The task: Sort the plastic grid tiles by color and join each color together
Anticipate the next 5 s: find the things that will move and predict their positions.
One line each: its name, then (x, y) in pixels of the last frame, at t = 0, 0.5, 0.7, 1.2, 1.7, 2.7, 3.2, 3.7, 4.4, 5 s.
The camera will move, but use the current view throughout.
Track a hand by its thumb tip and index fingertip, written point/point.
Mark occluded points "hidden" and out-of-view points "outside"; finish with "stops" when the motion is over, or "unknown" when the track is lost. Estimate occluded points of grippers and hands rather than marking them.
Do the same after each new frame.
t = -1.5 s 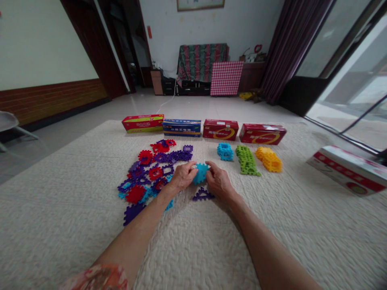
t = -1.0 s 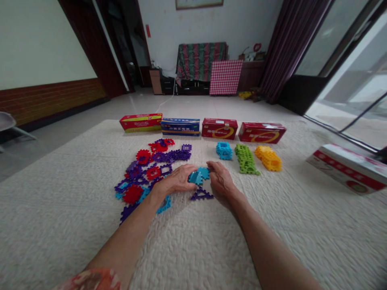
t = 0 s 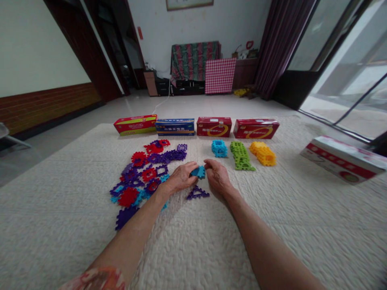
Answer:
light blue solid tile: (200, 172) (198, 171) (198, 171) (197, 168) (199, 168) (213, 157) (216, 152) (220, 151) hidden hidden
light blue solid tile: (195, 172) hidden hidden hidden hidden hidden (206, 152) (207, 152) (211, 154) (219, 151)
left hand: (194, 177)/(199, 174) (185, 171)/(193, 163) (187, 171)/(193, 163) (193, 171)/(195, 168) (194, 172)/(195, 168) (207, 159)/(210, 155) (205, 155)/(206, 153) (205, 156)/(206, 154) (208, 157)/(209, 156) (208, 155)/(208, 152)
right hand: (210, 170)/(202, 162) (201, 177)/(196, 165) (201, 178)/(196, 165) (200, 176)/(193, 159) (202, 169)/(197, 161) (217, 165)/(210, 150) (221, 158)/(217, 146) (224, 157)/(219, 147) (217, 161)/(213, 149) (221, 157)/(220, 144)

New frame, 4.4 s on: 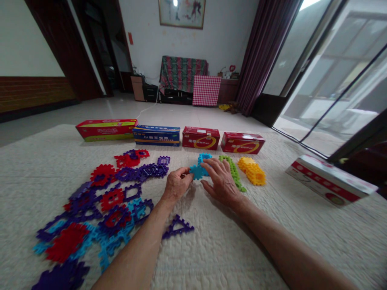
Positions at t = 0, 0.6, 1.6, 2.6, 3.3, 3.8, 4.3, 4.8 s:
light blue solid tile: (198, 172) (207, 168) stops
red solid tile: (68, 241) (68, 241) (68, 241) (68, 241) (68, 241) (97, 229) (117, 220) (108, 196)
light blue square frame tile: (114, 246) (114, 246) (114, 246) (114, 246) (114, 246) (124, 251) (140, 248) (145, 232)
left hand: (193, 175)/(195, 172) (194, 173)/(193, 168) (193, 174)/(193, 170) (185, 182)/(191, 178) (80, 225)/(71, 209) (116, 228)/(109, 206) (125, 223)/(138, 203) (120, 195)/(125, 189)
right hand: (204, 180)/(200, 165) (209, 175)/(207, 159) (211, 176)/(206, 162) (204, 195)/(197, 191) (203, 197)/(197, 189) (127, 282)/(112, 260) (137, 277)/(125, 253) (141, 253)/(132, 231)

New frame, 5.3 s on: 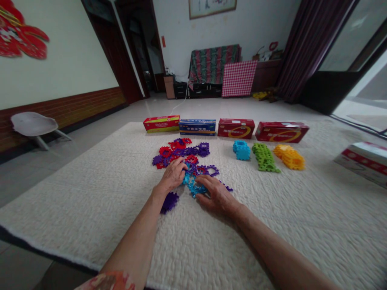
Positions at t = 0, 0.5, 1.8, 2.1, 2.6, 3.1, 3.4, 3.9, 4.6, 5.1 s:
light blue square frame tile: (199, 188) (201, 184) (231, 174) (238, 174) (237, 172) (239, 170) (243, 167) (242, 169) (242, 154) (243, 154)
light blue window tile: (186, 178) (184, 172) (218, 167) (230, 170) (222, 168) (227, 169) (226, 167) (226, 168) (226, 165) (225, 165)
left hand: (182, 170)/(187, 169) (182, 173)/(186, 166) (220, 173)/(219, 157) (230, 178)/(231, 161) (220, 175)/(224, 156) (224, 174)/(229, 160) (224, 172)/(229, 161) (224, 172)/(229, 161) (224, 171)/(228, 157) (225, 171)/(226, 156)
right hand: (200, 195)/(194, 182) (201, 189)/(197, 177) (230, 180)/(227, 168) (237, 179)/(234, 169) (237, 178)/(235, 168) (240, 175)/(234, 171) (247, 167)/(241, 162) (241, 174)/(238, 164) (242, 160)/(239, 149) (242, 161)/(238, 148)

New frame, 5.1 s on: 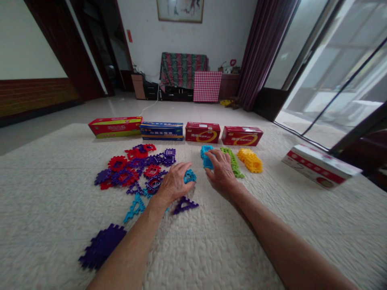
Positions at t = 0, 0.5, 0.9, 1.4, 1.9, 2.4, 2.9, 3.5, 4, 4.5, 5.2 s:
light blue window tile: (189, 176) (187, 175) (191, 173) (193, 169) (209, 161) (210, 163) (210, 163) (210, 163) hidden hidden hidden
light blue open frame tile: hidden hidden (192, 181) (190, 180) (190, 180) (190, 180) (189, 181) (191, 182) (209, 164) stops
left hand: (191, 182)/(192, 164) (187, 182)/(190, 167) (187, 173)/(192, 170) (186, 171)/(191, 166) (184, 169)/(187, 165) (182, 172)/(187, 169) (178, 172)/(184, 169) (176, 171)/(180, 168) stops
right hand: (208, 168)/(204, 155) (197, 182)/(188, 180) (198, 172)/(193, 170) (196, 177)/(193, 162) (209, 168)/(207, 153) (214, 171)/(210, 156) (198, 187)/(186, 175) (195, 187)/(186, 177) (208, 170)/(206, 157) (211, 172)/(206, 158) (195, 184)/(189, 183)

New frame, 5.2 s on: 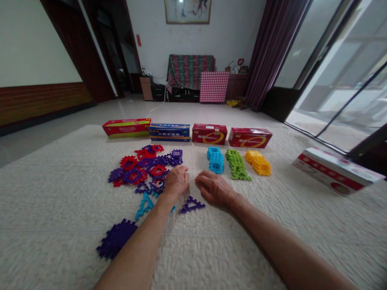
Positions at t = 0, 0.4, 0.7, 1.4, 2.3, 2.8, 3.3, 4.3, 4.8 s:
light blue triangle tile: (170, 210) (170, 210) (170, 210) (170, 210) (163, 211) stops
red window tile: hidden hidden hidden (158, 189) (158, 189) (158, 189) (158, 189) (156, 176) (138, 178)
left hand: (184, 173)/(188, 171) (185, 174)/(189, 175) (178, 174)/(184, 173) (141, 185)/(148, 183) (141, 187)/(146, 183) (150, 192)/(156, 183) (146, 187)/(150, 178) (151, 185)/(157, 178) (150, 208)/(152, 200)
right hand: (202, 185)/(196, 183) (200, 183)/(196, 186) (203, 185)/(196, 186) (193, 194)/(186, 189) (162, 226)/(156, 218) (164, 223)/(158, 214) stops

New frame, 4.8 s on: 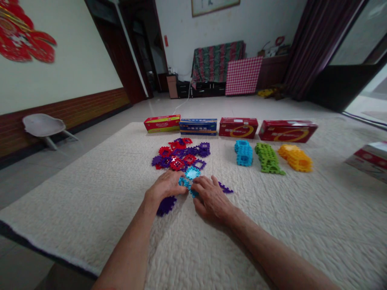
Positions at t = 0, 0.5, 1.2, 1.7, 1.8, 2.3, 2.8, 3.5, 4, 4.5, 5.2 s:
purple triangle tile: (225, 188) (225, 188) (214, 190) (194, 180) stops
light blue triangle tile: (193, 192) (197, 188) (218, 175) (202, 178) (204, 176) (241, 178) (239, 178) (236, 188) stops
light blue triangle tile: (184, 182) (182, 173) hidden hidden hidden hidden hidden hidden (221, 161) stops
light blue patterned square tile: (192, 172) (192, 172) (196, 172) (185, 167) (183, 166) (224, 166) (225, 164) (241, 174) (246, 167) (252, 164) (244, 160)
left hand: (184, 188)/(186, 181) (182, 179)/(186, 171) (197, 176)/(193, 171) (187, 171)/(182, 163) (186, 170)/(182, 163) (224, 171)/(220, 163) (225, 169)/(223, 162) (239, 180)/(241, 173) (218, 164)/(223, 162) (219, 168)/(228, 163) (217, 165)/(224, 160)
right hand: (197, 199)/(190, 191) (198, 194)/(193, 186) (216, 177)/(218, 171) (202, 182)/(201, 175) (204, 181)/(202, 173) (243, 184)/(240, 171) (245, 184)/(238, 178) (250, 178)/(243, 172) (251, 173)/(246, 164) (260, 168)/(252, 157) (251, 161)/(244, 156)

